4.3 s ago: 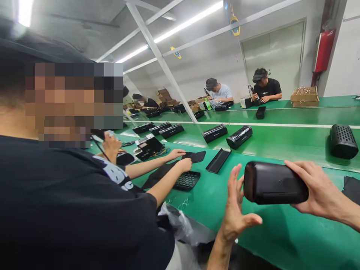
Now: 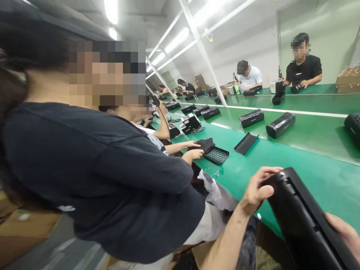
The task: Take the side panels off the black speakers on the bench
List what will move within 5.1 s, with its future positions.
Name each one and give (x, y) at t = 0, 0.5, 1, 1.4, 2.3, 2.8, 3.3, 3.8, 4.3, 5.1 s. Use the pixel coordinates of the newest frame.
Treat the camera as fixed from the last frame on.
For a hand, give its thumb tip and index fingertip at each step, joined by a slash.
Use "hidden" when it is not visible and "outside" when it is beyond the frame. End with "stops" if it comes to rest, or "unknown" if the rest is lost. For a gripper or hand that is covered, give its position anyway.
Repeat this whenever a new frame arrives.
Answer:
black speaker: (307, 221) (325, 211) (340, 202) (351, 197) (347, 186) (347, 186) (357, 200) (345, 208) (306, 200) (306, 200)
black perforated side panel: (246, 143) (246, 144) (277, 184) (295, 207) (311, 227) (302, 226) (288, 216) (287, 208) (281, 199) (281, 197)
left hand: (267, 188)/(273, 172) (247, 134)/(244, 132) (273, 170)/(270, 173) (286, 185)/(286, 190) (306, 214)/(301, 207) (294, 204)/(295, 204) (274, 196)/(302, 210) (272, 191)/(298, 194) (278, 190)/(308, 182) (280, 194)/(300, 181)

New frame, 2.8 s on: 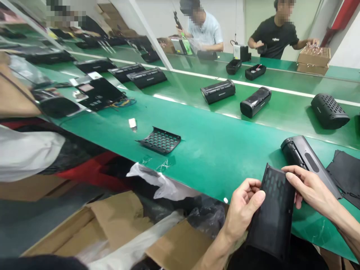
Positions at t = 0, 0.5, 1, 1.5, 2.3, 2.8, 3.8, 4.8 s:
black speaker: (307, 161) (309, 169) (303, 178) (275, 181) (275, 180) (273, 180) (269, 167) (280, 172)
black perforated side panel: (273, 212) (258, 204) (257, 192) (255, 183) (255, 180) (259, 171) (270, 149) (280, 151)
left hand: (265, 191)/(263, 186) (241, 183)/(269, 191) (239, 177)/(265, 175) (246, 179)/(276, 162) (248, 181)/(267, 162) unknown
right hand: (284, 173)/(279, 172) (312, 156)/(313, 150) (301, 167)/(303, 151) (275, 181)/(276, 149) (276, 181)/(276, 150) (271, 183)/(273, 149) (296, 187)/(296, 154) (317, 193)/(307, 151)

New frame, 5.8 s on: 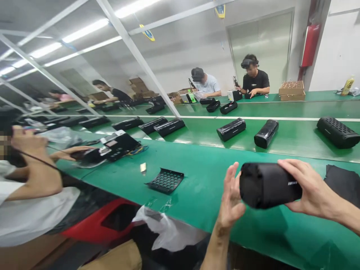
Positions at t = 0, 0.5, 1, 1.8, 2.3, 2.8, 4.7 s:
black speaker: (271, 184) (273, 190) (277, 189) hidden hidden (320, 130) (320, 130)
black perforated side panel: (267, 173) (270, 173) hidden hidden hidden (321, 125) (321, 125)
black perforated side panel: (166, 181) (166, 181) (166, 181) (166, 181) (216, 196) (283, 217) (288, 219)
left hand: (248, 204)/(249, 171) (256, 211)/(243, 178) (253, 192)/(250, 174) (244, 182)/(245, 172) unknown
right hand: (287, 195)/(276, 163) (295, 206)/(293, 163) (297, 181)/(291, 177) unknown

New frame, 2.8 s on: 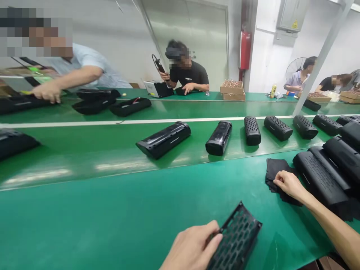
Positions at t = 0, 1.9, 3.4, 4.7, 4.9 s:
black perforated side panel: (235, 240) (241, 238) (244, 242) (238, 240) (238, 240)
black fabric sheet: (281, 176) hidden (243, 242) (238, 241) (237, 241)
left hand: (215, 232)/(212, 246) (272, 178)/(268, 177) (208, 262)/(203, 263) (211, 250)/(208, 241) (211, 251)/(207, 241)

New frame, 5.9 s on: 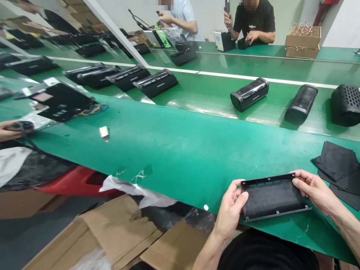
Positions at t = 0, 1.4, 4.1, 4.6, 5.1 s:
black speaker: (301, 104) (301, 104) hidden (212, 227) (218, 220)
black perforated side panel: (274, 197) (273, 197) (231, 201) (219, 194) (222, 189)
black fabric sheet: (274, 198) (273, 198) (232, 200) hidden hidden
left hand: (250, 190)/(247, 183) (246, 186)/(245, 183) (212, 199)/(248, 170) (212, 208)/(248, 164) (215, 202)/(251, 163)

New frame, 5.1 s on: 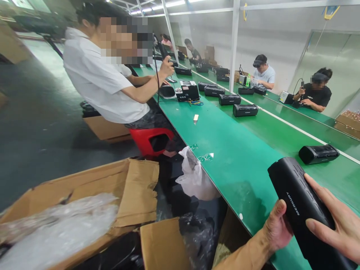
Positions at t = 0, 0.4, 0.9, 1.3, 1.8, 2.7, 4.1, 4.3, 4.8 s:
black speaker: (301, 210) (297, 190) (304, 184) (303, 183) (319, 201) (320, 193) (315, 196) (316, 195) (320, 196)
left hand: (283, 203)/(305, 192) (281, 185)/(290, 176) (291, 185)/(299, 172) (294, 184)/(300, 172) (288, 197)/(285, 149) (291, 192)/(287, 148) (289, 186)/(283, 158) (292, 193)/(285, 159) (290, 186)/(282, 158)
right hand: (305, 216)/(302, 177) (310, 215)/(325, 176) (311, 215)/(334, 195) (308, 216)/(331, 194) (339, 238)/(349, 207) (341, 233)/(353, 203) (338, 230)/(344, 200) (339, 231)/(346, 199) (356, 235)/outside

